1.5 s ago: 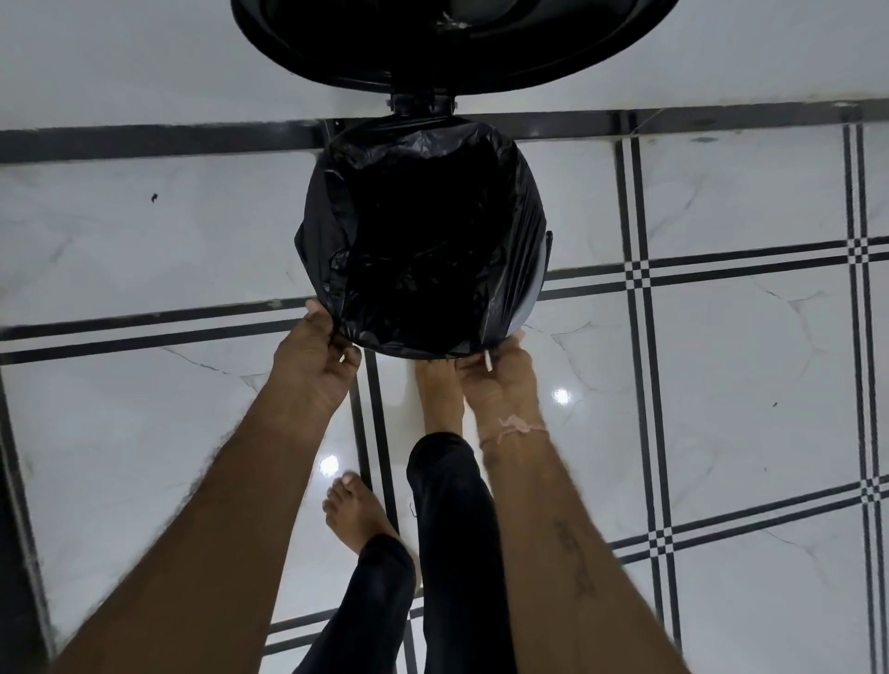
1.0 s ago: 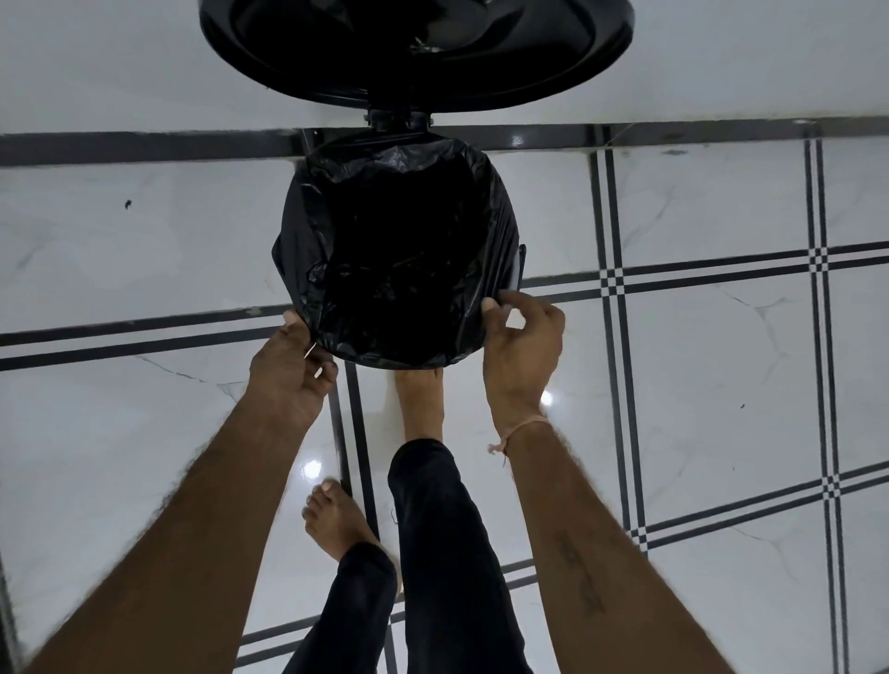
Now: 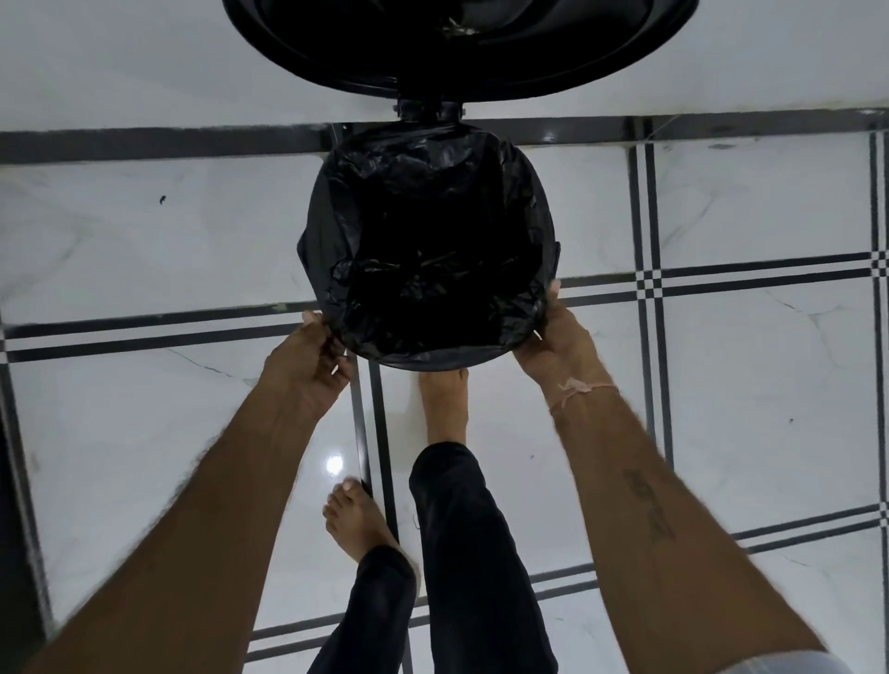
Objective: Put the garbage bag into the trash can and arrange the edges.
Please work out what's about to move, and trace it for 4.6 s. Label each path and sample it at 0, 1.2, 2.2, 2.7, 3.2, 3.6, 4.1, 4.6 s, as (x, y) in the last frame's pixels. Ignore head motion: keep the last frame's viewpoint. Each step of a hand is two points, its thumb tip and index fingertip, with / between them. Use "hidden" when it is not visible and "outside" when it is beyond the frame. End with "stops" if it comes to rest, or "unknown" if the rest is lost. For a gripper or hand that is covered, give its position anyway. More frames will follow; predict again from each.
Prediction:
left hand: (322, 307)/(335, 319) (295, 246)/(309, 275) (315, 152)/(325, 180) (344, 126)/(349, 153) (335, 122)/(343, 156) (343, 131)/(338, 153) (348, 135)/(348, 141) (349, 114)/(352, 139)
right hand: (544, 275)/(520, 289) (556, 213)/(551, 232) (542, 170)/(532, 198) (514, 133)/(500, 164) (492, 127)/(495, 155) (505, 144)/(505, 160) (496, 137)/(500, 150) (492, 121)/(503, 155)

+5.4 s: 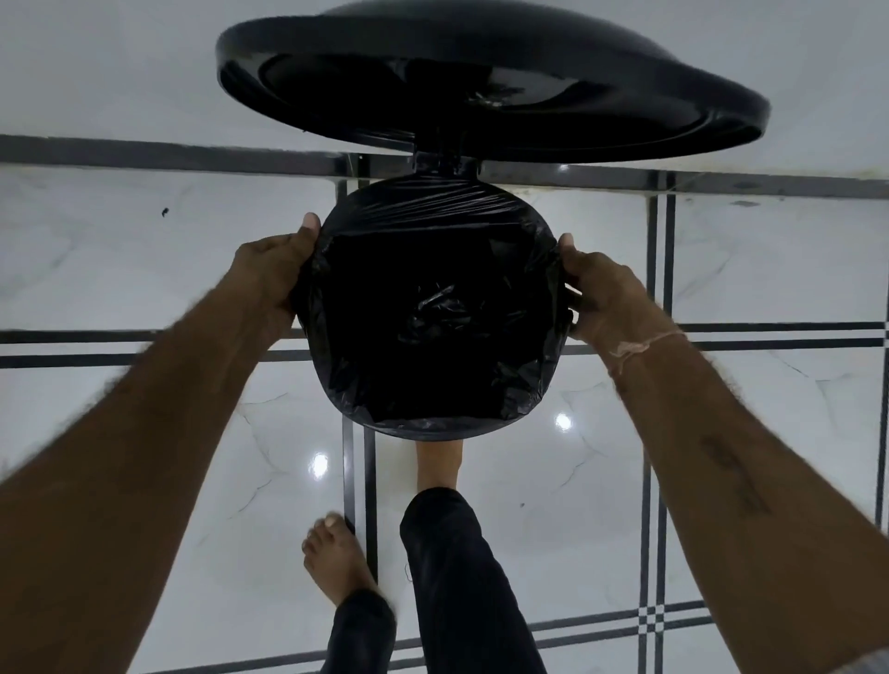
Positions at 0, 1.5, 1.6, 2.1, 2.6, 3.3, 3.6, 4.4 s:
left hand: (320, 211)/(328, 243) (315, 228)/(319, 276) (315, 228)/(320, 276) (312, 229)/(318, 276) (303, 235)/(315, 277) (351, 405)/(379, 396) (321, 384)/(352, 377) (309, 333)/(333, 339)
right hand: (555, 236)/(545, 258) (382, 321)/(389, 298) (379, 323)/(386, 304) (353, 327)/(360, 330) (401, 359)/(417, 359) (545, 399)/(499, 384) (548, 389)/(513, 386) (568, 326)/(565, 320)

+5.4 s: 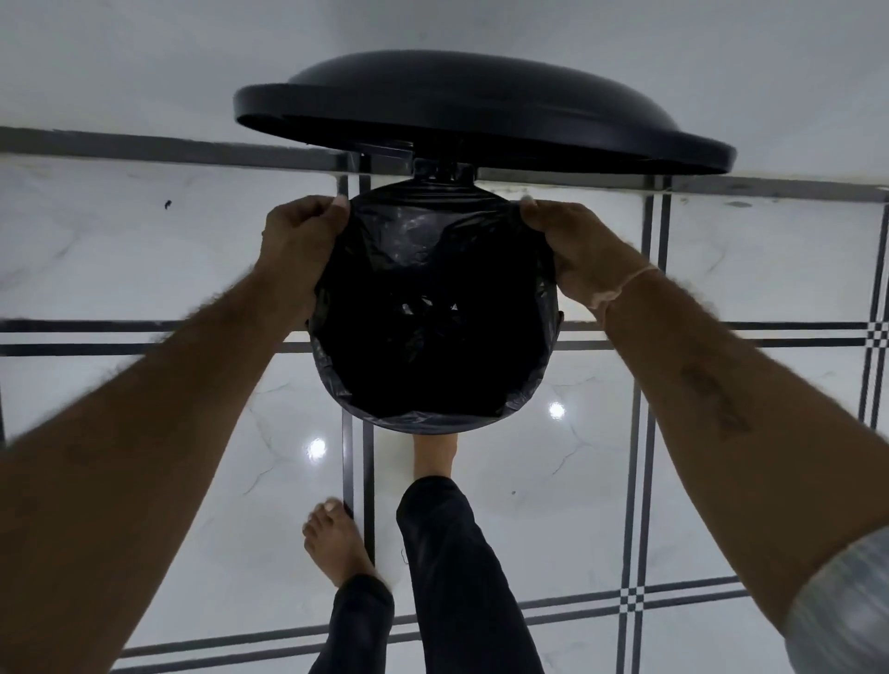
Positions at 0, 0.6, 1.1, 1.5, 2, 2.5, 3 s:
black garbage bag: (435, 306) (434, 309) (429, 311) (430, 314) (439, 338) (439, 338) hidden
black trash can lid: (481, 114) (481, 114) (481, 114) (481, 114) (481, 114) (475, 171) (439, 319)
left hand: (353, 200)/(359, 221) (350, 180)/(370, 203) (358, 208)/(372, 213) (311, 263)/(321, 252) (286, 234)/(306, 247) (362, 121)/(336, 143) (402, 392)/(321, 321)
right hand: (518, 208)/(499, 225) (506, 174)/(515, 222) (429, 243)/(416, 225) (543, 308)/(537, 278) (634, 255)/(601, 253) (644, 126)/(624, 144) (505, 365)/(558, 311)

